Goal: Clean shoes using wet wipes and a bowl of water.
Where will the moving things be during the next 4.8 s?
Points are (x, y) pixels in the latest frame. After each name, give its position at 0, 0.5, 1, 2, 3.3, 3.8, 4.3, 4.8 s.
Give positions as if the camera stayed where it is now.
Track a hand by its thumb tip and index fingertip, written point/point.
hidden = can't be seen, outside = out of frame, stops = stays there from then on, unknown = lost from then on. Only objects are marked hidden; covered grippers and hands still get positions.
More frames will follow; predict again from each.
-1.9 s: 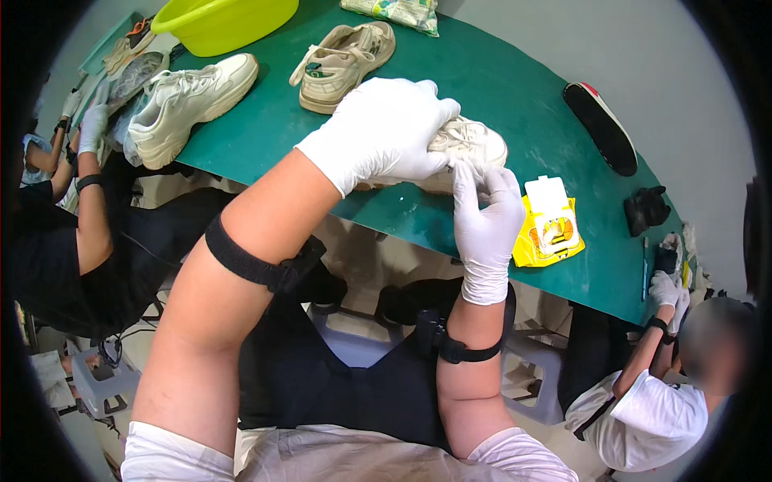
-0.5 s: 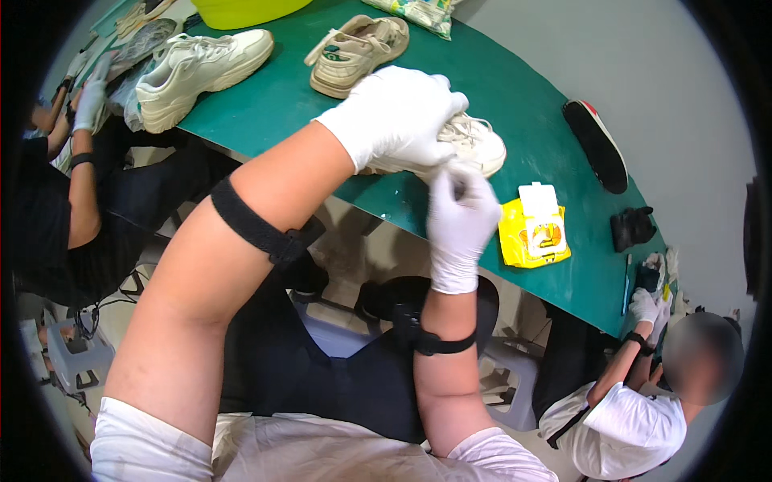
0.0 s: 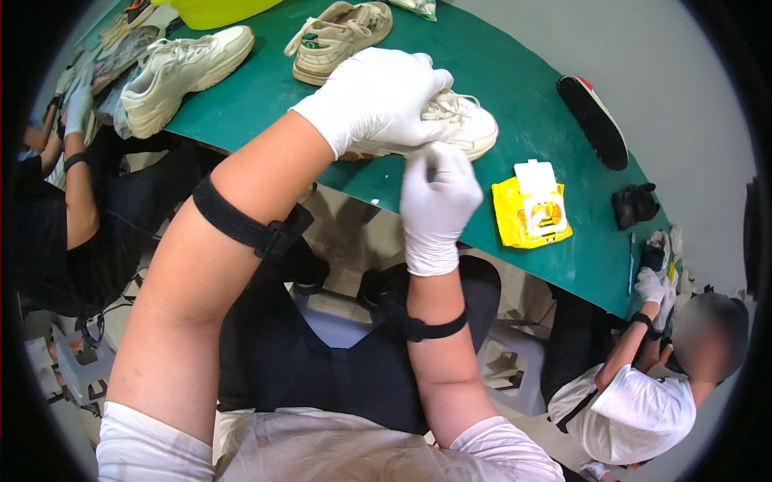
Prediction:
white wet wipe: (425, 149) (425, 149) (429, 152) (438, 157) (519, 189) (447, 200) (461, 174) (489, 117)
right hand: (422, 152)/(423, 150) (416, 152)/(419, 156) (425, 152)/(427, 152) (438, 153)/(441, 150) (534, 141)/(527, 163) (521, 136)/(523, 130) (484, 178)/(483, 175) (491, 111)/(491, 104)

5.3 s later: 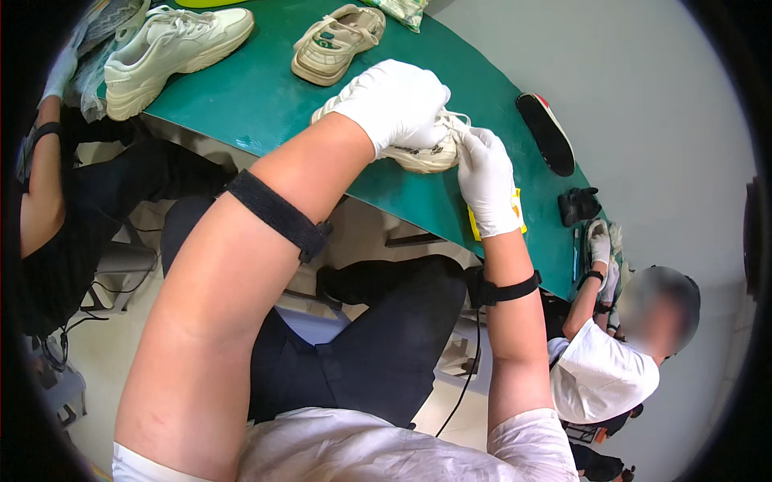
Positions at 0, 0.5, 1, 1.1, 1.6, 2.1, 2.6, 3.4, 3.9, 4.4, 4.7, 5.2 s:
left hand: (438, 125)/(426, 103) (430, 135)/(423, 101) (433, 137)/(426, 107) (431, 138)/(424, 108) stops
right hand: (460, 143)/(457, 128) (463, 134)/(467, 131) (456, 139)/(457, 138) (455, 144)/(456, 145) (458, 144)/(462, 149) (461, 126)/(461, 127) (456, 128)/(457, 124) (455, 123)/(454, 121) (460, 121)/(466, 128) (451, 113)/(455, 129) (457, 101)/(455, 118) (450, 122)/(450, 137)

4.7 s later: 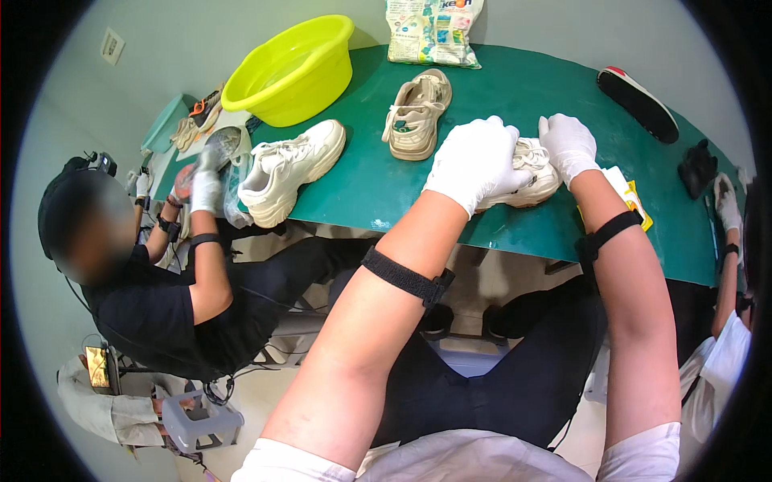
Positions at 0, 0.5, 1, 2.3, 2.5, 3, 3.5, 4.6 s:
white wet wipe: hidden hidden hidden hidden hidden (578, 181) (563, 134) (555, 143)
right hand: (542, 118)/(551, 133) (543, 143)/(552, 155) (538, 109)/(546, 125) (535, 108)/(549, 125) (535, 116)/(548, 133) (561, 144)/(578, 170) (565, 122)/(552, 117) (557, 79)/(553, 105)

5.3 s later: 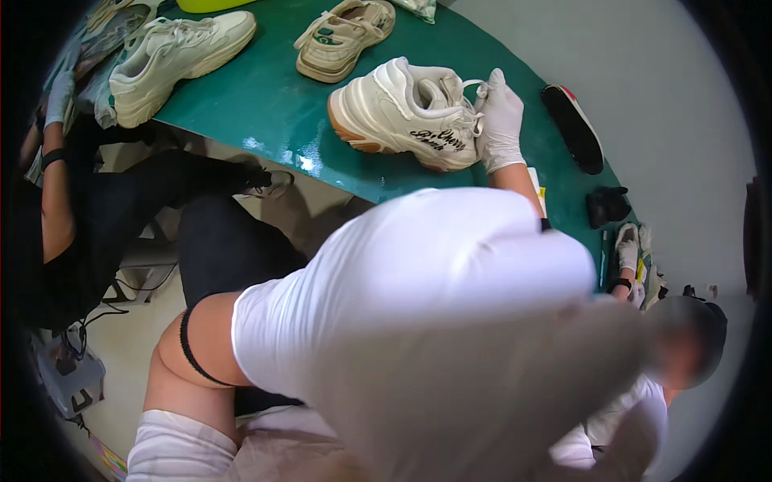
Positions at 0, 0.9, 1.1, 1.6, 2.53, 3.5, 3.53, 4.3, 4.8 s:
white sneaker with black lettering: (410, 117) (409, 118) (405, 112) (409, 116) (420, 124) (401, 160) (401, 162) (394, 151) (390, 140)
left hand: (532, 345)/(551, 315) (414, 125)/(409, 85) (471, 256)/(505, 202) (478, 217)/(504, 150) (403, 141)/(393, 91) outside outside outside outside
right hand: (497, 66)/(480, 89) (466, 61)/(454, 91) (476, 66)/(464, 97) (473, 69)/(460, 97) (497, 77)/(480, 101) (450, 129)/(457, 148) (451, 132)/(457, 150) (447, 125)/(450, 140) (445, 118)/(447, 129)

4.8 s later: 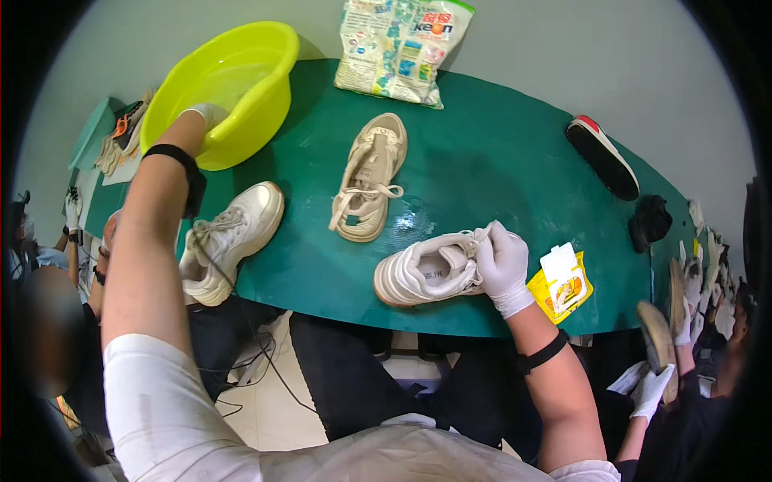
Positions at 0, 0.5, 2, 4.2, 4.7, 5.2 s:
white sneaker with black lettering: (437, 269) (444, 268) (434, 253) (453, 255) (448, 247) (450, 249)
white wet wipe: hidden hidden hidden (508, 235) (494, 248) (484, 250)
left hand: (241, 114)/(233, 114) (241, 115)/(236, 116) (504, 209)/(487, 218) (435, 279)/(408, 223) (431, 271)/(400, 217) (432, 272)/(403, 221)
right hand: (480, 234)/(483, 243) (474, 237)/(480, 248) (463, 210)/(468, 210) (502, 249)/(505, 240) (489, 254)/(493, 249) (479, 252)/(481, 250)

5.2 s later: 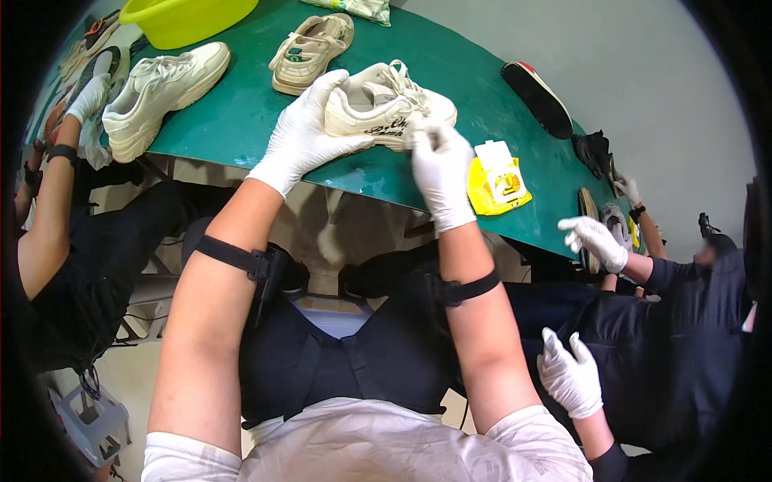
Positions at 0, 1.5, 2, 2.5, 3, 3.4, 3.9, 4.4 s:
white wet wipe: (420, 129) (418, 122) (433, 140) (460, 125) (419, 122) (402, 125) (426, 151) (416, 153)
left hand: (365, 137)/(344, 72) (370, 137)/(348, 72) (375, 135)/(346, 81) (378, 135)/(348, 77) (373, 134)/(343, 81) (365, 129)/(340, 78) (356, 126)/(334, 81) (349, 141)/(318, 73)
right hand: (415, 128)/(416, 131) (408, 127)/(411, 120) (439, 131)/(441, 132) (466, 124)/(463, 125) (409, 135)/(410, 128) (391, 137)/(391, 128) (422, 158)/(423, 151) (413, 158)/(417, 155)

